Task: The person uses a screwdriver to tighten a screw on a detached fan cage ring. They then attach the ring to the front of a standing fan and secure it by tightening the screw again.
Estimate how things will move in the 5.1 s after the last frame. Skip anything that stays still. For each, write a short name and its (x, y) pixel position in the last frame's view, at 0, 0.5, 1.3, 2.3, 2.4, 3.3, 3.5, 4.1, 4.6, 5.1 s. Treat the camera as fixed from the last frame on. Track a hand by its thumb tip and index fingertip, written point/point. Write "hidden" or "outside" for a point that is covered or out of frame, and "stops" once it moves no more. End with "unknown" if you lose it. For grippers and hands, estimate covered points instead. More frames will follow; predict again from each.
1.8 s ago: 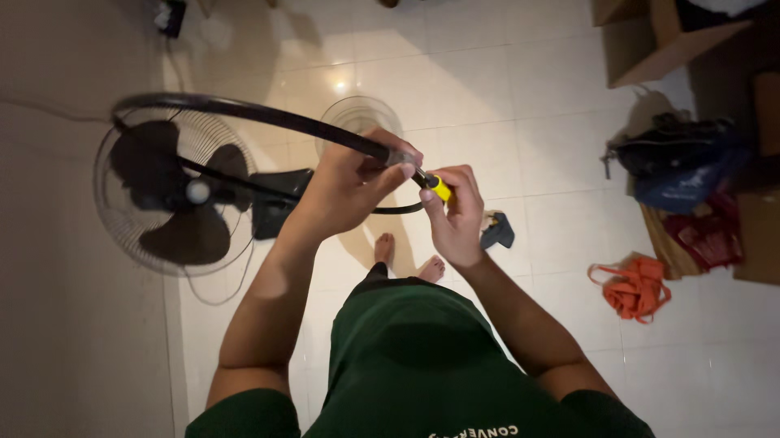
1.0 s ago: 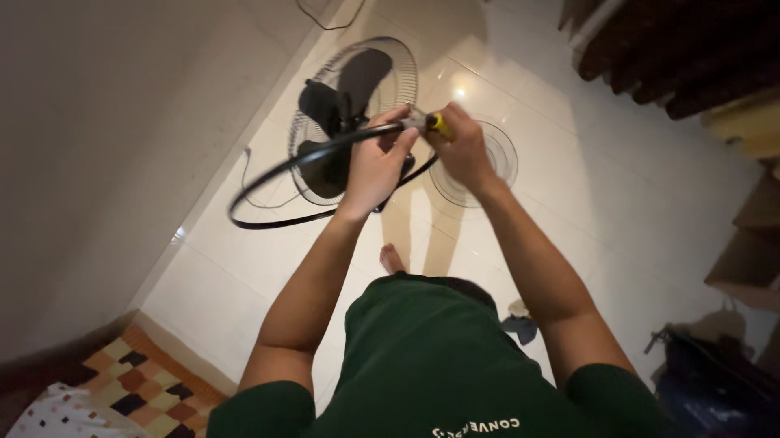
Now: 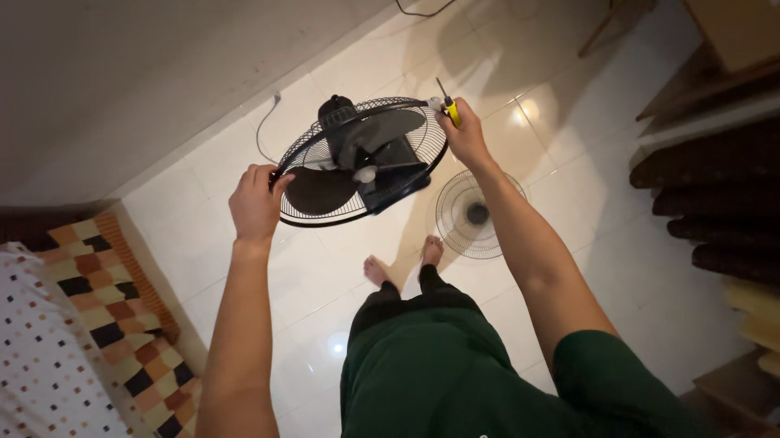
black fan cage ring: (361, 163) (348, 139) (351, 140) (355, 152) (355, 152) (360, 161) (361, 159) (359, 155) (345, 150) (330, 146)
yellow-handled screwdriver: (450, 107) (424, 67) (430, 58) (433, 118) (432, 120) (419, 151) (419, 149) (417, 162) stops
left hand: (293, 176)/(275, 172) (279, 172)/(270, 166) (293, 212)/(286, 208) (334, 211)/(324, 206) (336, 209)/(326, 204) (353, 204)/(350, 199) (354, 205)/(350, 201) (357, 200)/(354, 195) (356, 202)/(354, 196) (348, 198)/(347, 192)
right hand: (437, 113)/(444, 115) (414, 76)/(419, 72) (417, 81)/(415, 70) (420, 125)/(420, 121) (418, 125)/(418, 121) (404, 156)/(408, 155) (404, 156)/(408, 154) (401, 161)/(405, 160) stops

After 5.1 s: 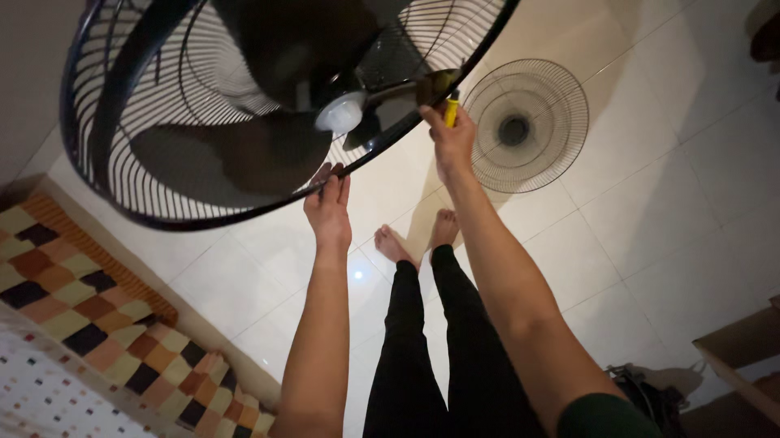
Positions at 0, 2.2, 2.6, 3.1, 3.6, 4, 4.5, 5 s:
black fan cage ring: (292, 79) (323, 67) (317, 75) (311, 74) (307, 95) (301, 106) (297, 100) (315, 100)
yellow-handled screwdriver: (452, 108) (451, 118) (450, 121) stops
left hand: (331, 176)/(329, 164) (120, 48)/(100, 35) (68, 98)/(41, 47) (106, 90)/(60, 58) (60, 137)/(65, 66) (90, 160)/(22, 144) (41, 155)/(21, 137) (104, 175)/(32, 152)
right hand: (422, 108)/(433, 110) (422, 114)/(431, 116) (420, 117)/(429, 121) stops

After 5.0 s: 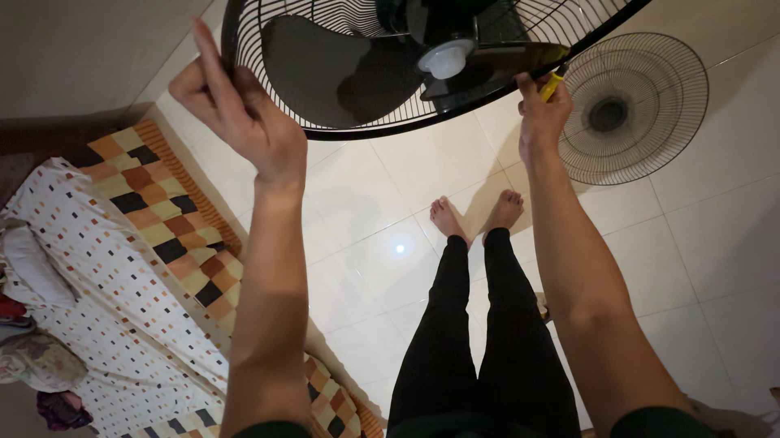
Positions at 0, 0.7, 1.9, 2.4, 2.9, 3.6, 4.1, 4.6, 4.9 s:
black fan cage ring: (427, 30) (418, 31) (407, 34) (453, 57) (400, 312) hidden hidden hidden hidden
yellow-handled screwdriver: (553, 83) (553, 81) (553, 80) (551, 129) (563, 299) outside hidden hidden hidden
left hand: (242, 69)/(197, 34) (305, 127)/(284, 100) (304, 117)/(293, 105) (279, 117)/(191, 49) (430, 420)/(422, 344) unknown
right hand: (520, 74)/(531, 83) (517, 74)/(529, 81) (515, 76)/(532, 81) (523, 123)/(529, 118) (533, 283)/(536, 275) outside unknown

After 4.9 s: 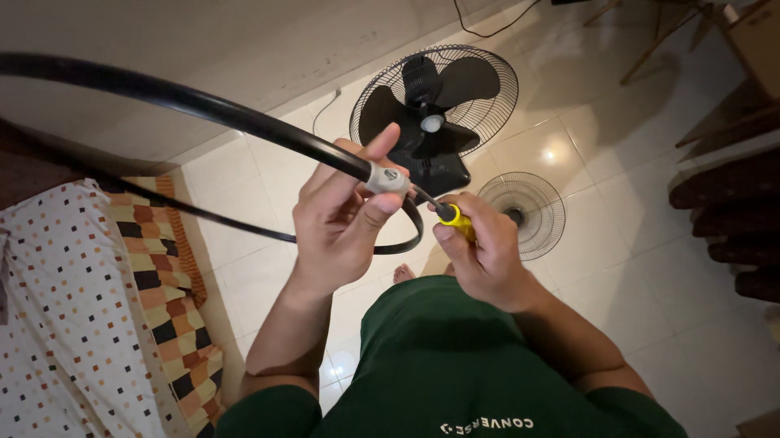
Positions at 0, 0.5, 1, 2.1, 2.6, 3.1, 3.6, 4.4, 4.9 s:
black fan cage ring: (201, 152) (218, 137) (218, 140) (217, 147) (218, 177) (230, 178) (227, 182) (338, 150) (438, 122)
yellow-handled screwdriver: (448, 214) (446, 213) (442, 210) (457, 214) (446, 193) (441, 194) (440, 193) (468, 159) (545, 95)
left hand: (400, 198)/(399, 154) (405, 198)/(407, 156) (417, 202)/(414, 148) (430, 197)/(426, 149) (409, 171)/(402, 132) (398, 171)/(392, 129) (393, 169)/(389, 134) (454, 143)/(446, 114) (352, 113)/(342, 80)
right hand: (438, 226)/(439, 208) (456, 223)/(440, 211) (446, 227)/(440, 205) (439, 220)/(451, 202) (431, 199)/(446, 184) (430, 206)/(434, 189) (426, 204)/(432, 182) (452, 156)/(456, 161) (527, 94)/(533, 100)

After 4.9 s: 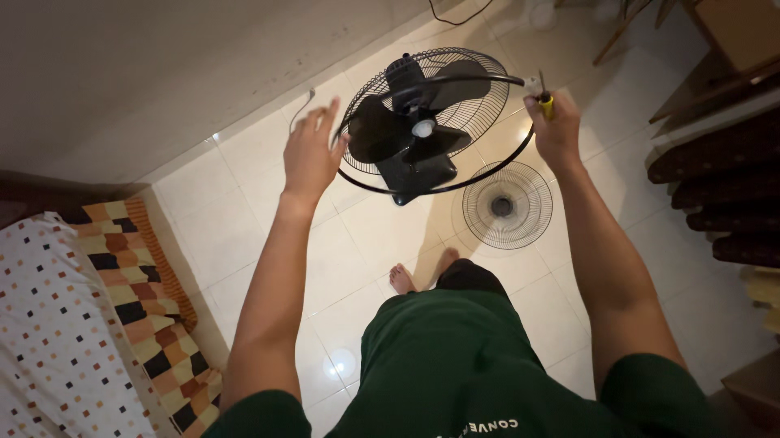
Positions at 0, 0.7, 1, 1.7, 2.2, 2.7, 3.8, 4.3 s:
black fan cage ring: (435, 134) (435, 104) (433, 103) (420, 121) (410, 128) (419, 139) (414, 142) (411, 141)
yellow-handled screwdriver: (545, 100) (520, 67) (516, 69) (515, 98) (494, 114) (481, 142) (473, 150) (475, 146)
left hand: (348, 137)/(334, 103) (369, 98)/(366, 88) (364, 100)/(360, 95) (342, 155)/(334, 140) (354, 177)/(350, 173) (387, 179)/(384, 175) (395, 180)/(396, 177) (391, 178)/(394, 177)
right hand: (526, 100)/(533, 106) (508, 71)/(512, 70) (502, 72)/(507, 72) (499, 101)/(499, 99) (480, 113)/(479, 114) (467, 140)/(467, 139) (461, 151)/(463, 150) (472, 138)/(471, 138)

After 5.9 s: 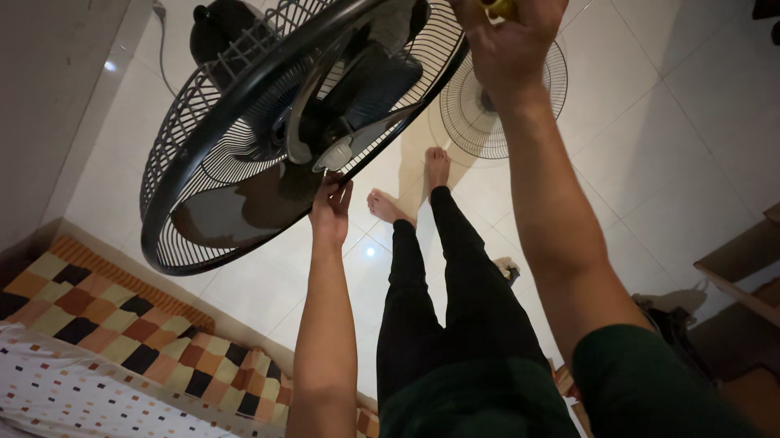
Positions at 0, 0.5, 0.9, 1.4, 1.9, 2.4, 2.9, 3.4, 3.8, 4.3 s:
black fan cage ring: (311, 122) (319, 121) (310, 116) (313, 123) (319, 125) (314, 125) (320, 127) (317, 129) (347, 122) (337, 126)
yellow-handled screwdriver: (496, 8) hidden hidden hidden (471, 52) (461, 58) (433, 106) (427, 110) (422, 118) (421, 116)
left hand: (332, 185)/(333, 175) (331, 188)/(329, 176) (328, 189)/(329, 178) (326, 190)/(326, 182) (325, 188)/(327, 180) (327, 190)/(328, 183) (326, 190)/(326, 178) (331, 190)/(329, 182) (354, 178)/(348, 169) (347, 178)/(341, 165)

